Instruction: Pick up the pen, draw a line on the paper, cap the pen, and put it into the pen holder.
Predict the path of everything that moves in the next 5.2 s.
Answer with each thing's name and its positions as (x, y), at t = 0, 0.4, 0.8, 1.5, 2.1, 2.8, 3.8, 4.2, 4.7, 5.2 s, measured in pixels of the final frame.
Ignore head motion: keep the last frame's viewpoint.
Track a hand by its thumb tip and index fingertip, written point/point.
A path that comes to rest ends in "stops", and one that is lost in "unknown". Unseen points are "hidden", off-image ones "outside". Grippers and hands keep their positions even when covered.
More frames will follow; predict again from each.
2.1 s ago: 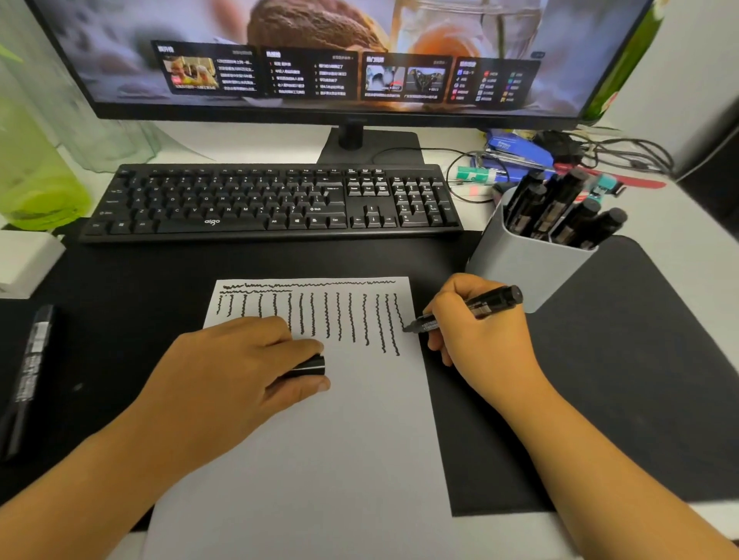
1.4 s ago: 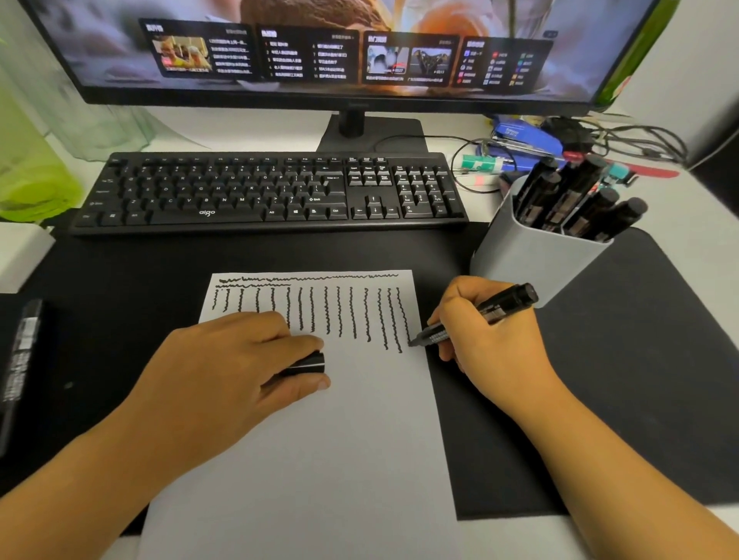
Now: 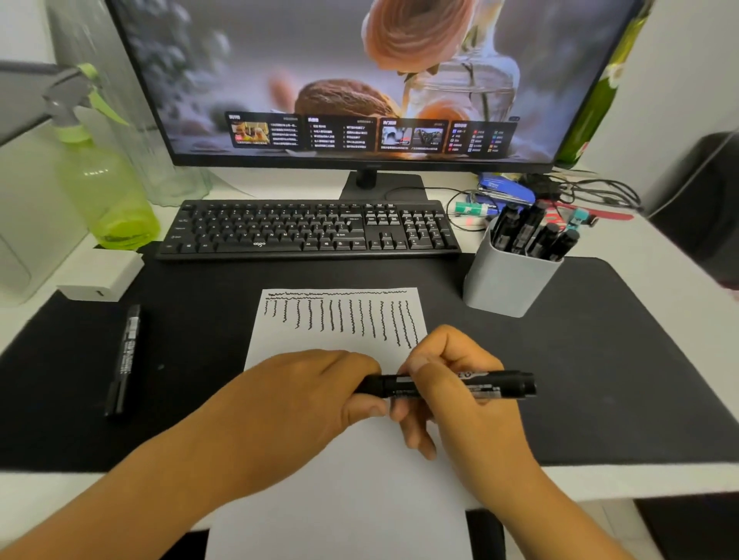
black marker pen: (445, 386) (465, 394) (708, 221) (578, 210) hidden hidden hidden hidden hidden hidden
black marker pen: (124, 359) (124, 359) (127, 351) (132, 341) (207, 313) (381, 321) (460, 282) (457, 290) (449, 290) (454, 295)
left hand: (380, 400)/(375, 389) (395, 407)/(372, 427) (190, 314)/(184, 295) (136, 367)/(114, 327) (218, 329)/(217, 281) (361, 351)/(361, 355) (346, 344)/(350, 333) (345, 355)/(337, 350) (347, 356)/(342, 346) (348, 353)/(344, 344)
right hand: (414, 361)/(406, 385) (420, 363)/(433, 401) outside (539, 183)/(572, 220) (596, 176)/(592, 212) (383, 287)/(391, 322) (441, 266)/(437, 282) (438, 278)/(434, 294) (432, 283)/(427, 296) (436, 293)/(430, 306)

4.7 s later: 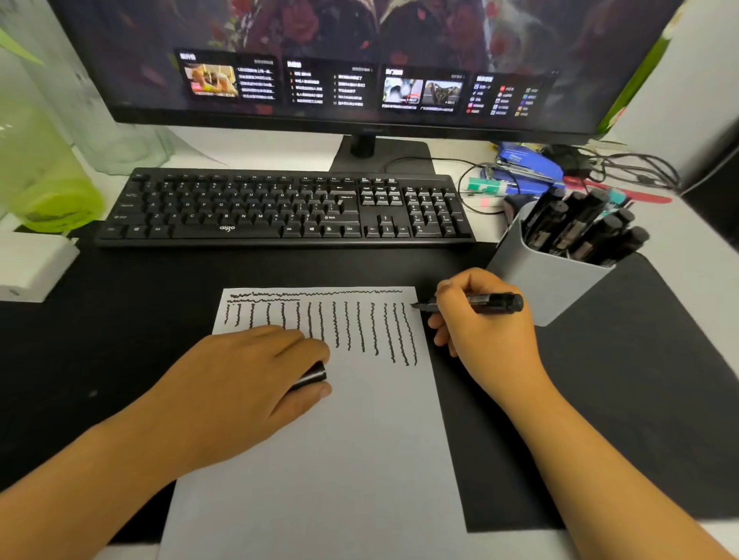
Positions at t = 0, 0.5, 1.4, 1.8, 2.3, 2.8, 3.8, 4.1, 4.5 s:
black marker pen: (469, 304) (475, 312) (486, 328) (488, 332) (497, 339) (570, 379) (478, 497) (491, 489) (706, 373)
left hand: (333, 388)/(328, 366) (334, 385)/(330, 364) (332, 390)/(329, 366) (332, 390)/(327, 366) (332, 390)/(329, 366) (338, 406)/(333, 360) (374, 513)/(394, 480) (392, 489)/(417, 490) (334, 525)/(358, 355)
right hand: (442, 285)/(436, 303) (447, 298)/(440, 318) (455, 321)/(453, 338) (457, 324)/(458, 342) (464, 329)/(458, 350) (533, 345)/(513, 374) (407, 463)/(422, 484) (429, 451)/(464, 518) (619, 332)/(613, 354)

